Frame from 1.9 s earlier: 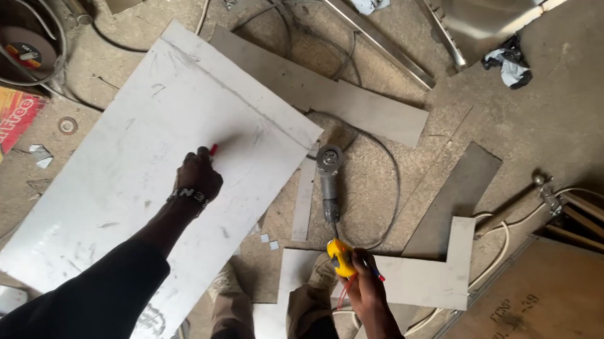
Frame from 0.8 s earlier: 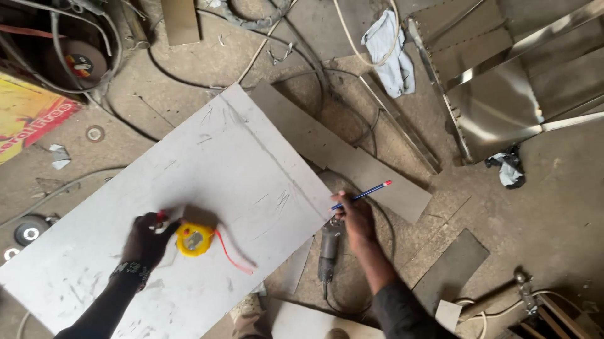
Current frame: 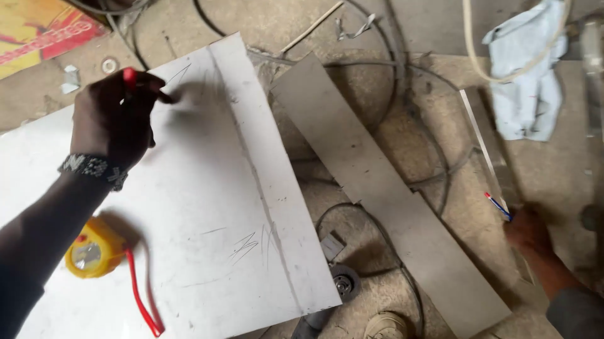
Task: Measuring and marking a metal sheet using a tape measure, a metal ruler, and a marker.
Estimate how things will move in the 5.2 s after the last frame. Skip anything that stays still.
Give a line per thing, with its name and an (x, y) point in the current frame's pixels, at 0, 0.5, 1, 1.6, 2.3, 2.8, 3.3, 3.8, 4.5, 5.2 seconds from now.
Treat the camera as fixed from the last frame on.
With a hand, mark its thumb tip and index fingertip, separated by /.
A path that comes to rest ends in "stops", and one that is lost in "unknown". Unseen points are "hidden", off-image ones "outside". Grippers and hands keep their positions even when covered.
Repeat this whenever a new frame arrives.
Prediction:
long metal ruler bar: (497, 179) (394, 212) (208, 176) (228, 197) (226, 199) (221, 195) (221, 195) (226, 198) (236, 206) (232, 202)
blue pencil with red end: (498, 206) (435, 269) (224, 269) (276, 326) (274, 333) outside outside outside (309, 335) (259, 263)
red marker: (129, 77) (127, 87) (152, 123) (138, 149) (138, 149) (141, 152) stops
left hand: (149, 87)/(162, 91) (146, 99)/(164, 99) (152, 133)/(152, 78) (193, 123)/(164, 69) (196, 125)/(166, 71) (195, 125)/(167, 71) (196, 126)/(165, 70) (199, 126)/(169, 73) (201, 127)/(169, 74) (204, 127)/(169, 72)
right hand: (514, 226)/(508, 230) (408, 289)/(420, 280) (213, 280)/(235, 265) outside/(286, 321) outside/(287, 327) outside/(279, 333) outside/(282, 335) outside/(283, 327) (281, 323)/(281, 299) (241, 245)/(237, 231)

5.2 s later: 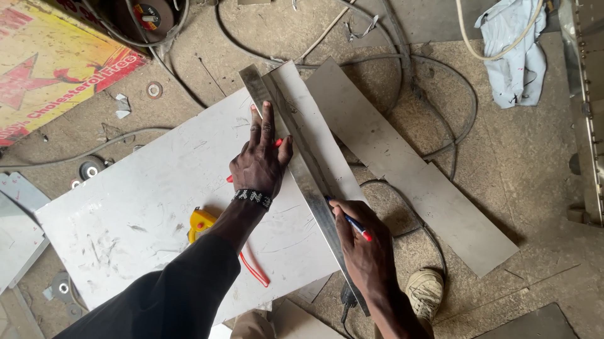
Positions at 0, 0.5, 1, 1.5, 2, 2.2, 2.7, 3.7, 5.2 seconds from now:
long metal ruler bar: (305, 188) (304, 186) (306, 188) (306, 187) (308, 186) (304, 180) (301, 178) (300, 180) (302, 208)
blue pencil with red end: (351, 220) (367, 241) (362, 233) (339, 201) (316, 123) (293, 89) (280, 74) (288, 97) (372, 244)
red marker: (255, 161) (255, 161) (255, 161) (255, 160) (252, 157) (252, 156) (250, 155) (250, 156) (254, 178)
left hand: (291, 138)/(267, 104) (291, 138)/(266, 105) (290, 138)/(267, 105) (290, 137)/(267, 102) (288, 137)/(266, 98) (287, 135)/(266, 98) (287, 135)/(265, 98) (286, 136)/(264, 98) (291, 160)/(272, 125)
right hand: (338, 211)/(331, 203) (349, 232)/(346, 228) (346, 225)/(343, 218) (326, 193)/(317, 186) (302, 114)/(293, 114) (283, 83)/(275, 82) (268, 70)/(261, 73) (279, 100)/(273, 106) (370, 247)/(361, 225)

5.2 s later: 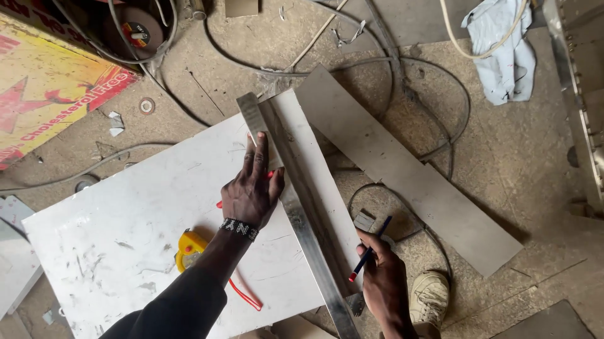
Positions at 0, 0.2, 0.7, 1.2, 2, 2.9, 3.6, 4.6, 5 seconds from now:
blue pencil with red end: (370, 250) (377, 264) (361, 300) (363, 299) (373, 314) (364, 274) (347, 274) (304, 133) (299, 119)
red marker: (245, 189) (254, 189) (255, 191) (255, 190) (258, 192) (254, 193) (254, 192) (251, 188) (251, 186)
left hand: (282, 169)/(261, 134) (291, 169)/(276, 135) (290, 170)/(273, 137) (291, 171)/(272, 136) (292, 171)/(274, 138) (288, 171)/(272, 138) (289, 171)/(272, 138) (287, 170)/(271, 132) (286, 169)/(271, 130)
right hand: (368, 253)/(357, 231) (367, 259)/(361, 244) (334, 318)/(343, 283) (337, 315)/(346, 283) (336, 319)/(352, 300) (355, 268)/(349, 256) (342, 268)/(333, 263) (296, 129)/(290, 131) (292, 117)/(285, 117)

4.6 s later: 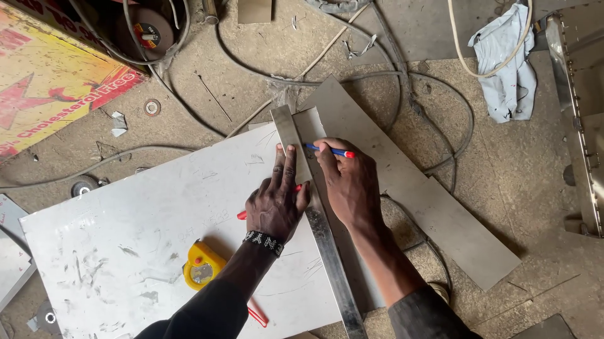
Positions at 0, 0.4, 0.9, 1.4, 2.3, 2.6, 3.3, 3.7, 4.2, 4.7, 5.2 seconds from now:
long metal ruler bar: (318, 223) (318, 221) (318, 220) (318, 223) (322, 231) (322, 231) (320, 235) (321, 235) (323, 223) (326, 247) (125, 299)
blue pencil with red end: (329, 150) (325, 136) (320, 131) (352, 217) (379, 303) (384, 321) (319, 157) outside (368, 338) outside outside
red marker: (270, 202) (270, 200) (270, 201) (270, 201) (272, 204) (273, 205) (269, 206) (269, 205) (258, 217) (25, 322) outside
left hand: (306, 185)/(292, 146) (305, 183)/(293, 145) (306, 184)/(292, 146) (309, 184)/(291, 147) (308, 186)/(293, 151) (309, 185)/(293, 151) (305, 188)/(292, 151) (307, 187)/(290, 152) (297, 190)/(271, 156) (48, 322)/(45, 322) (65, 314)/(78, 331)
right hand: (322, 146)/(315, 147) (319, 134)/(310, 133) (314, 126)/(305, 128) (340, 213)/(342, 215) (370, 298)/(359, 286) (377, 316)/(363, 305) (311, 151)/(303, 142) outside/(389, 333) outside/(356, 328) outside outside

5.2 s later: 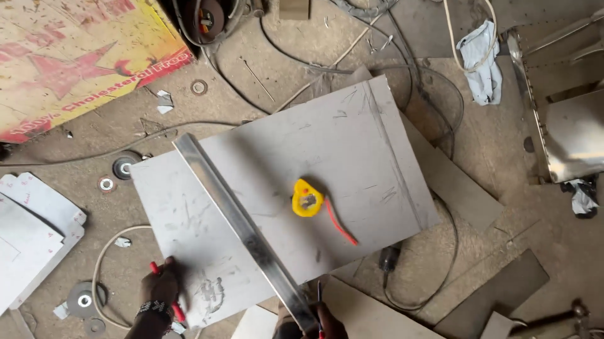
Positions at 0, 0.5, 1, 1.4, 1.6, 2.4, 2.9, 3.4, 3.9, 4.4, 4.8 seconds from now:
long metal ruler bar: (245, 234) (185, 274) (157, 273) (159, 271) (160, 273) (159, 275) (160, 272) (161, 267) (160, 266) (162, 267) (167, 273)
blue pencil with red end: (320, 309) outside outside outside outside outside outside outside outside outside outside
red marker: (167, 292) (149, 277) (114, 238) (123, 233) (124, 232) (128, 232) (128, 230) (127, 229) (127, 226) stops
large rectangular metal sheet: (285, 200) (300, 203) stops
left hand: (174, 259)/(180, 278) (154, 249)/(166, 254) (141, 211)/(123, 230) (145, 206)/(128, 224) (145, 206)/(128, 221) (147, 205)/(127, 227) (147, 204)/(129, 224) stops
right hand: (312, 328)/(309, 314) outside outside outside outside outside outside outside/(203, 338) outside/(201, 337) outside/(200, 338) outside/(204, 337)

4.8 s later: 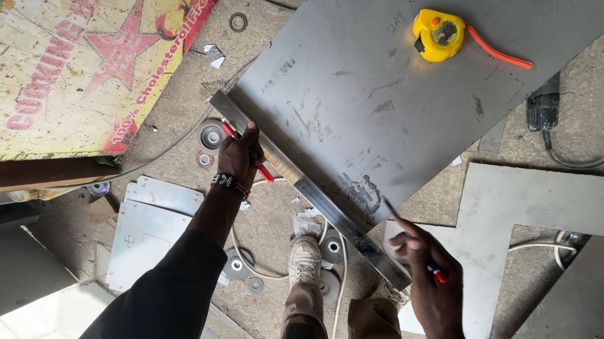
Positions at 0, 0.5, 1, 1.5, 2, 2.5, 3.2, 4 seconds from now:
blue pencil with red end: (415, 241) (348, 211) (348, 213) (347, 211) (346, 210) (363, 209) (359, 191) (353, 192)
right hand: (414, 238)/(395, 222) (334, 237)/(335, 210) (336, 236)/(335, 211) (337, 235)/(335, 209) (335, 235)/(334, 209) (364, 209)/(350, 200) (358, 185)/(347, 189) (349, 187)/(343, 195)

